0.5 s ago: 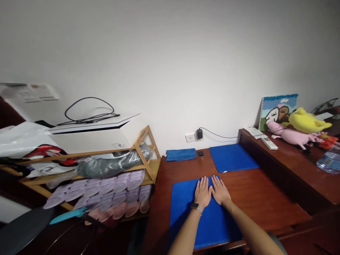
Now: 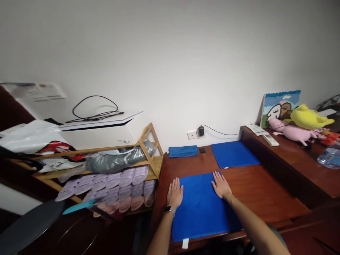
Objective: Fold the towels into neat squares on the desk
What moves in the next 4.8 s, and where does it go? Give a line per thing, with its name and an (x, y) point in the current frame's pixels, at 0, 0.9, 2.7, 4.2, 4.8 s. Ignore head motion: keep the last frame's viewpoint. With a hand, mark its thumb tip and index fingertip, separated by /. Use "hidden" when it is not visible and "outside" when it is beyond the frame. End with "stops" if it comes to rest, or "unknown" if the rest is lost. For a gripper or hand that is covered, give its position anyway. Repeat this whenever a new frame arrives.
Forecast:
blue towel with white tag: (201, 205) (201, 205) (204, 208) (231, 152) (233, 155)
left hand: (181, 186)/(178, 178) (183, 207)/(179, 196) (173, 240)/(178, 230) (219, 161)/(220, 161) (207, 175)/(209, 171)
right hand: (211, 180)/(213, 172) (211, 200)/(212, 188) (246, 228)/(236, 219) unknown

